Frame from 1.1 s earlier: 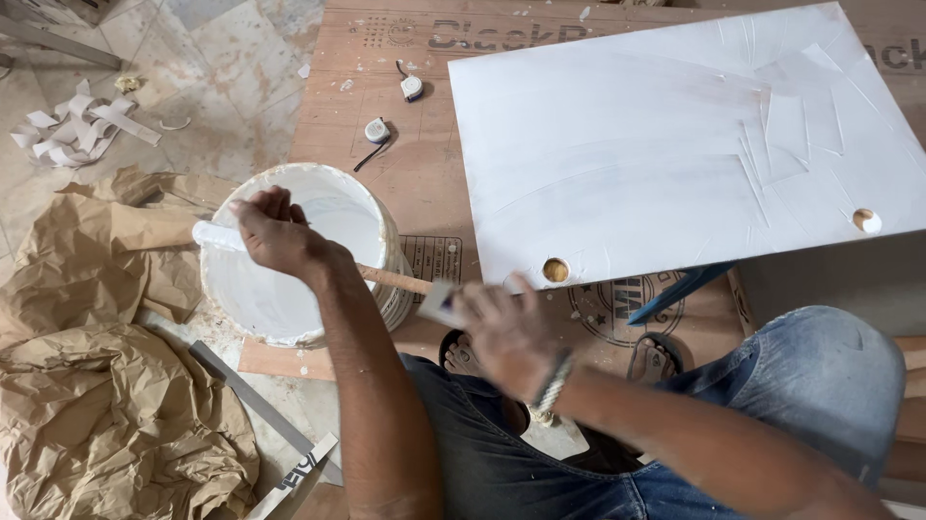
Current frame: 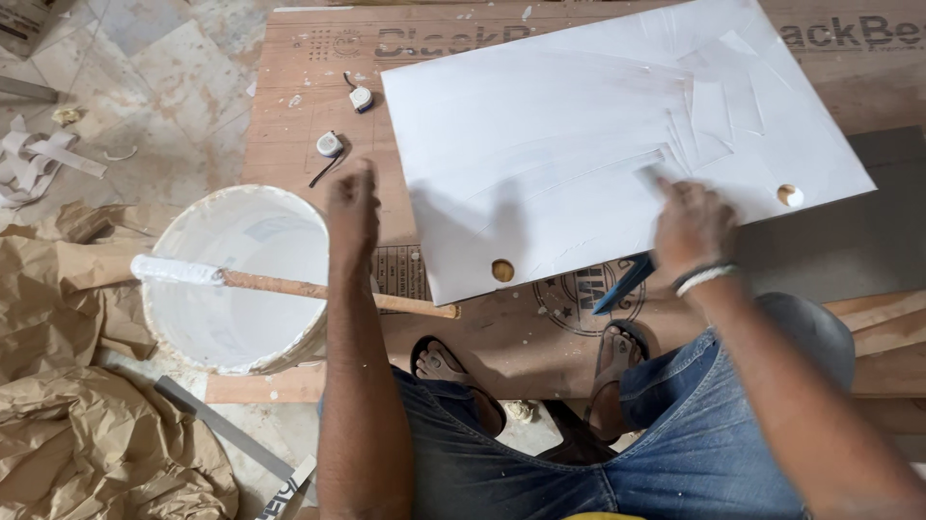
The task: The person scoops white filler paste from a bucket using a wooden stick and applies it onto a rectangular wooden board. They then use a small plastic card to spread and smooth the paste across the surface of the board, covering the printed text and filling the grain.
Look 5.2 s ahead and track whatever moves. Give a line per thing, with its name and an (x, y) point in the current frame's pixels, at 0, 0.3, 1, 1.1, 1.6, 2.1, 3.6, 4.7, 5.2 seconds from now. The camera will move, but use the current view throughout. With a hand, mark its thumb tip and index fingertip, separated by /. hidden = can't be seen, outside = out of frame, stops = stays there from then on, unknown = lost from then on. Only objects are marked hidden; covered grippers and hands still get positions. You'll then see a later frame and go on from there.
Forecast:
white rectangular board with two holes: (619, 146) (612, 142) (603, 134) (601, 136) (585, 132) (557, 131) (550, 138) (545, 143) (539, 140)
small white plastic card with blue logo: (658, 183) (548, 268) (597, 265) (658, 187) (702, 190) (796, 172) (621, 343) (678, 262) (684, 219)
left hand: (360, 165)/(364, 182) (410, 175)/(411, 207) (424, 162)/(427, 180) (496, 203)/(519, 233) (464, 245)/(487, 244) (429, 211)/(437, 203) (412, 157)/(423, 178) (444, 184)/(459, 194) (443, 182)/(457, 190)
right hand: (672, 209)/(650, 176) (582, 296)/(549, 269) (637, 279)/(607, 262) (683, 207)/(653, 183) (708, 215)/(704, 187) (795, 180)/(789, 171) (654, 327)/(626, 321) (695, 286)/(681, 264) (699, 241)/(689, 224)

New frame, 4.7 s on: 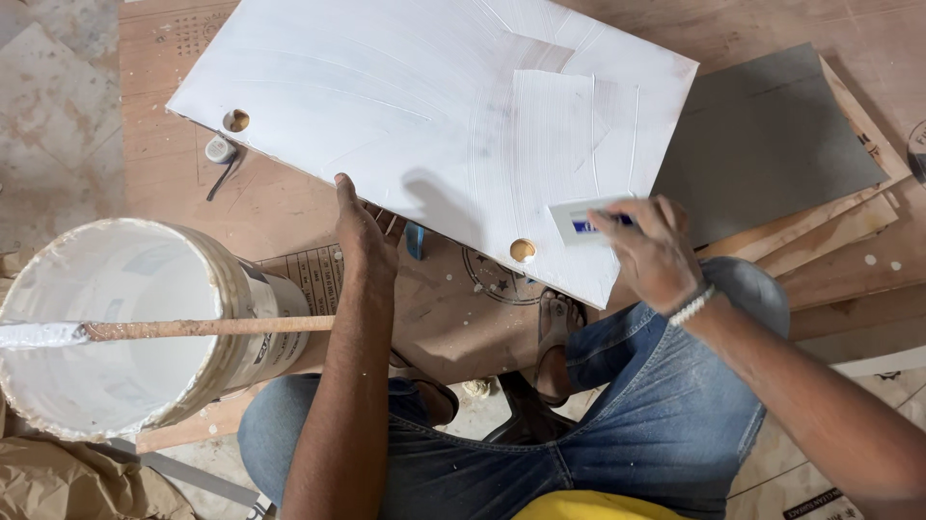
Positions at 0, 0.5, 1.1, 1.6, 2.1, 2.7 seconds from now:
white rectangular board with two holes: (443, 118) (436, 116) (481, 107) stops
small white plastic card with blue logo: (590, 222) (588, 178) (695, 227) (634, 150) (647, 122) (903, 230)
left hand: (339, 181)/(366, 187) (337, 179)/(362, 182) (491, 205)/(501, 219) (543, 249)/(524, 253) (571, 309)/(538, 300) (479, 355)/(455, 352)
right hand: (611, 244)/(592, 225) (606, 199)/(592, 183) (706, 243)/(691, 223) (647, 171)/(643, 147) (664, 153)/(649, 134) (901, 261)/(897, 228)

